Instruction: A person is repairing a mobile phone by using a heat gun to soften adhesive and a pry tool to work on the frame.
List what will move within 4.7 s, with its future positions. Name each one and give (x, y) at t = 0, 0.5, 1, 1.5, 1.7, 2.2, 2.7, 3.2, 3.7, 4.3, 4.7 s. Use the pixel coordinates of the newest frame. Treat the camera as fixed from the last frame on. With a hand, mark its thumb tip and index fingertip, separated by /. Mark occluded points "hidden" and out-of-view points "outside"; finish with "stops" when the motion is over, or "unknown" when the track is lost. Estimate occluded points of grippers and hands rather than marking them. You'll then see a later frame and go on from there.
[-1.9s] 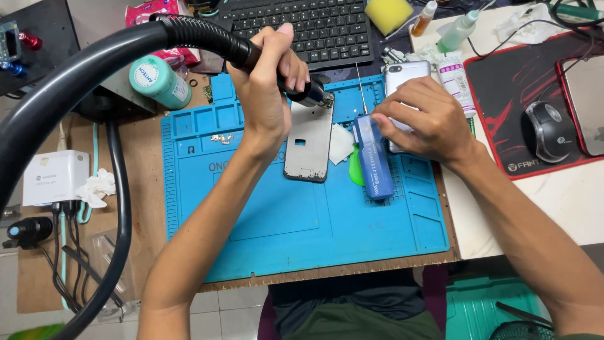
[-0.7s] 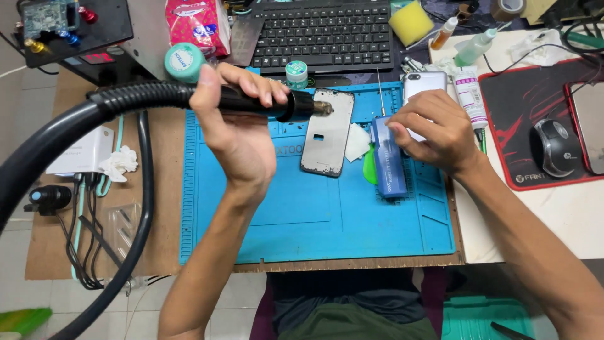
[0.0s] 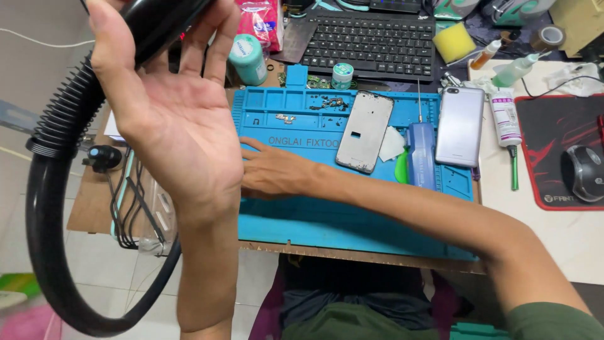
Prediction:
black heat gun with hose: (156, 24) (47, 54) (10, 65) (109, 46) (115, 45) (141, 52) stops
grey phone frame with black edges: (364, 132) (364, 132) (364, 132) (364, 132) (364, 132) (364, 132) (364, 132) (371, 128) (357, 69) (363, 80) (366, 85)
blue rotary glue remover tool with metal rod: (421, 156) (421, 156) (421, 156) (421, 156) (421, 156) (421, 156) (421, 156) (441, 143) (477, 123) (454, 132) (447, 136)
right hand: (236, 191)/(228, 183) (200, 194)/(183, 191) (235, 191)/(248, 170) (257, 170)/(259, 160) (258, 173)/(259, 162) (292, 182)/(294, 164) (407, 152)/(426, 117) (429, 134)/(440, 102) (488, 85)/(446, 96) (437, 144)/(448, 117) (430, 151)/(442, 120)

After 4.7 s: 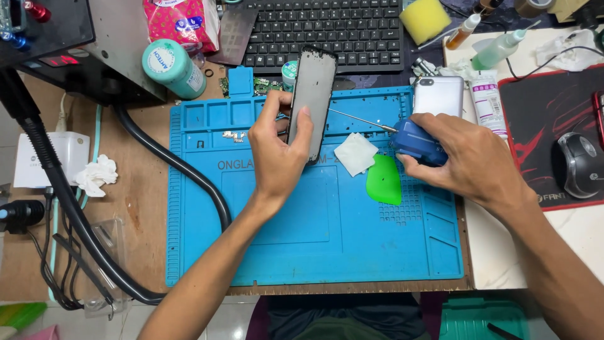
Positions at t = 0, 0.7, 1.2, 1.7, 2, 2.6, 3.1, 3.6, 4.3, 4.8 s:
grey phone frame with black edges: (312, 102) (312, 100) (310, 100) (297, 104) (294, 103) (317, 111) (313, 112) (319, 111) stops
blue rotary glue remover tool with metal rod: (420, 144) (408, 157) (403, 163) (405, 162) (406, 165) (424, 143) (422, 146) (422, 147) (423, 147) (428, 142)
left hand: (305, 110)/(300, 112) (306, 114)/(302, 121) (306, 115)/(302, 121) (289, 105)/(286, 116) (285, 102)/(281, 110) (307, 113)/(305, 122) (302, 112)/(301, 120) (310, 116)/(305, 126) stops
right hand: (401, 162)/(413, 123) (392, 179)/(403, 137) (385, 185)/(399, 145) (389, 183)/(402, 144) (392, 185)/(402, 147) (408, 160)/(423, 124) (405, 166)/(419, 131) (406, 165)/(420, 131) (407, 165)/(422, 133) (409, 159)/(427, 126)

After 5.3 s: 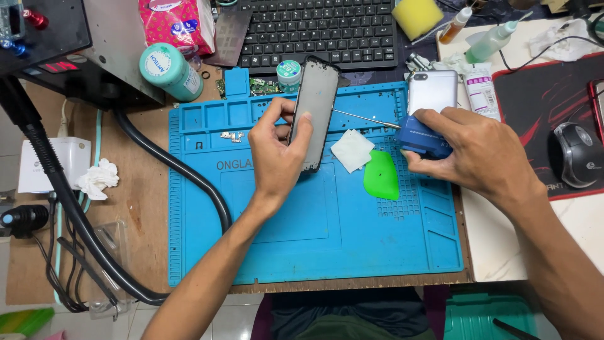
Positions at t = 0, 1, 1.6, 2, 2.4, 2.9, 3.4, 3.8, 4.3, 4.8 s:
left hand: (306, 115)/(302, 124) (294, 105)/(291, 112) (296, 106)/(295, 112) (294, 106)/(292, 113) (299, 103)/(290, 112) (308, 110)/(295, 121) (317, 118)/(304, 128) stops
right hand: (407, 156)/(422, 125) (413, 149)/(426, 108) (413, 150)/(425, 112) (411, 152)/(420, 119) (411, 152)/(421, 113) (411, 151)/(424, 113) (409, 152)/(423, 116) (411, 152)/(425, 115) (412, 152)/(426, 118) (410, 154)/(423, 120)

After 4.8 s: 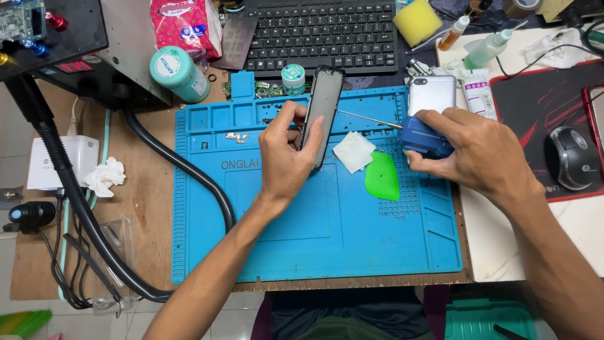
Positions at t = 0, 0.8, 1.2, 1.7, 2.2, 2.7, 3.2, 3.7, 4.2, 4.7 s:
grey phone frame with black edges: (322, 116) (324, 117) (326, 114) (325, 125) (333, 142) (331, 149) stops
blue rotary glue remover tool with metal rod: (427, 138) (428, 136) (427, 137) (429, 132) (433, 131) (436, 128) (425, 133) (422, 136) (416, 139) (415, 140)
left hand: (321, 119)/(310, 129) (322, 121)/(311, 130) (323, 122)/(314, 133) (322, 120)/(312, 129) (328, 126)/(309, 139) (329, 103)/(320, 102) (331, 110)/(336, 102) (331, 112)/(333, 105) (324, 113)/(328, 117) (321, 116)/(325, 118)
right hand: (410, 155)/(423, 123) (411, 153)/(427, 121) (411, 154)/(427, 124) (413, 150)/(427, 116) (416, 150)/(428, 113) (416, 146)/(431, 108) (403, 151)/(418, 112) (401, 155)/(414, 115) (399, 155)/(411, 117) (397, 156)/(409, 118)

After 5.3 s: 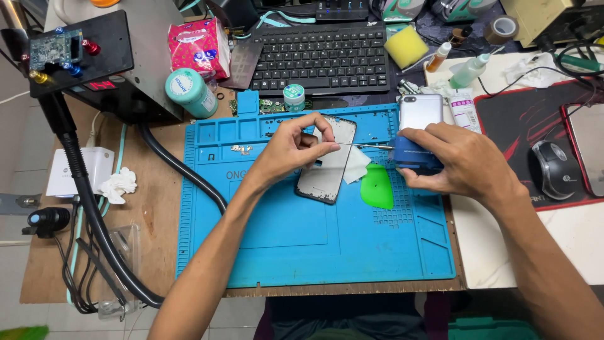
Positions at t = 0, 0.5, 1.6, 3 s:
blue rotary glue remover tool with metal rod: (416, 154) (420, 154) (429, 150) (423, 147)
left hand: (338, 147)/(328, 142) (343, 155)/(328, 154) (344, 162)/(331, 162) (276, 119)/(280, 118)
right hand: (403, 172)/(404, 135) (399, 176)/(416, 137) (405, 175)/(431, 129) (400, 170)/(419, 128)

